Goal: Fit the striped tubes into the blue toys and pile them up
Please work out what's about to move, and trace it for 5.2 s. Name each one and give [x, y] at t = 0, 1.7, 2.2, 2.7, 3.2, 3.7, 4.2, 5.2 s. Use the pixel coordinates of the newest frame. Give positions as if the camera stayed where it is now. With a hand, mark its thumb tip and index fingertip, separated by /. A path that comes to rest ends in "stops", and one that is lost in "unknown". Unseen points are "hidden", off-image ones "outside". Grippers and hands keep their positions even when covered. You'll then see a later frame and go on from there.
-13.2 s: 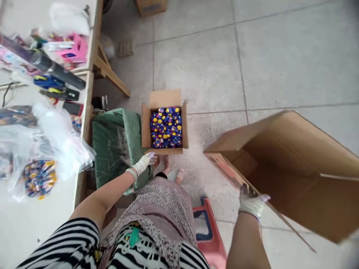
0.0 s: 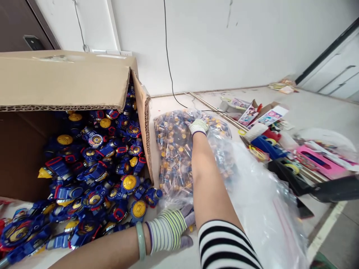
clear plastic bag of striped tubes: [205, 164] hidden [205, 182] [205, 190] [205, 198] stops

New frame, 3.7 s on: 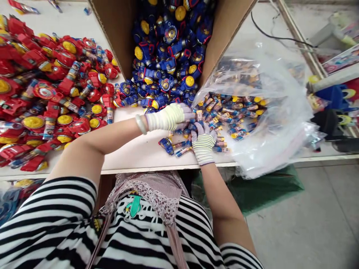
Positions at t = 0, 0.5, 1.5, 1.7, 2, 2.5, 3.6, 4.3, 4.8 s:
blue toy with yellow cap: [167, 145] [154, 145] [142, 144] [140, 151] [33, 50] [48, 32] hidden hidden hidden
striped tube: hidden [183, 150] [156, 154] [152, 162] [54, 44] [58, 30] hidden hidden hidden
blue toy with yellow cap: hidden hidden hidden hidden hidden hidden [139, 137] [142, 149] [124, 123]
striped tube: hidden hidden hidden hidden hidden [169, 139] [156, 144] [156, 157] [142, 131]
left hand: [185, 128]/[194, 122] [155, 150]/[159, 137] [141, 150]/[145, 140] [138, 159]/[146, 146] [55, 69]/[30, 47] [137, 105]/[141, 102] [143, 148]/[141, 131] [144, 157]/[144, 144] [126, 127]/[125, 114]
right hand: [193, 131]/[196, 124] [184, 137]/[187, 130] [149, 156]/[155, 155] [149, 157]/[151, 167] [166, 144]/[166, 134] [169, 142]/[169, 136] [153, 148]/[155, 141] [151, 148]/[148, 161] [148, 141]/[150, 134]

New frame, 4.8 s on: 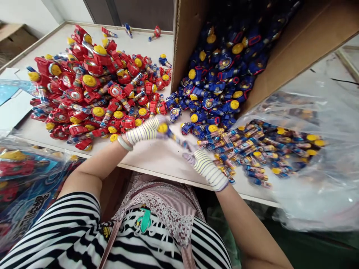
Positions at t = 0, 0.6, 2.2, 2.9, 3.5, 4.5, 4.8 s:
blue toy with yellow cap: [165, 130] [147, 54] hidden hidden hidden hidden hidden
striped tube: [179, 141] [138, 48] hidden hidden hidden hidden hidden
blue toy with yellow cap: hidden [176, 103] [148, 90] hidden hidden hidden hidden
striped tube: hidden [202, 147] [160, 93] hidden hidden hidden hidden
blue toy with yellow cap: hidden hidden hidden [180, 104] [174, 136] [180, 145] [178, 141]
striped tube: hidden hidden hidden [194, 156] [183, 150] [186, 160] [184, 159]
left hand: [169, 134]/[169, 123] [174, 114]/[178, 105] [149, 80]/[147, 80] [177, 109]/[179, 96] [183, 137]/[180, 129] [188, 147]/[187, 134] [187, 141]/[184, 132]
right hand: [183, 153]/[183, 146] [206, 147]/[205, 142] [195, 157]/[197, 146] [196, 158]/[194, 154] [180, 152]/[182, 144] [189, 152]/[176, 162] [180, 153]/[179, 156]

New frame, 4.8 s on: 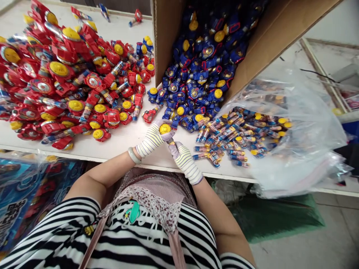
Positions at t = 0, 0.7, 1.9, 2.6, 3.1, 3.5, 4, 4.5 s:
blue toy with yellow cap: [166, 132] [148, 109] hidden hidden hidden hidden hidden hidden
striped tube: [173, 149] [163, 123] hidden hidden hidden hidden hidden hidden
blue toy with yellow cap: hidden hidden [160, 122] [166, 133] [168, 138] [160, 140] [132, 136] [144, 114]
striped tube: hidden hidden [172, 135] [178, 142] [176, 152] [169, 153] [142, 153] [150, 124]
red toy without a tube: [149, 115] [149, 115] [149, 115] [149, 115] [149, 115] [149, 121] [148, 127] [150, 97]
left hand: [175, 130]/[172, 122] [155, 105]/[149, 96] [158, 112]/[158, 109] [163, 123]/[165, 125] [173, 128]/[172, 130] [160, 129]/[162, 130] [137, 122]/[140, 118] [154, 101]/[152, 92]
right hand: [169, 143]/[169, 146] [172, 141]/[173, 135] [171, 139]/[170, 131] [174, 143]/[178, 137] [176, 142]/[168, 153] [168, 148]/[166, 154] [153, 125]/[151, 123] [152, 109]/[155, 99]

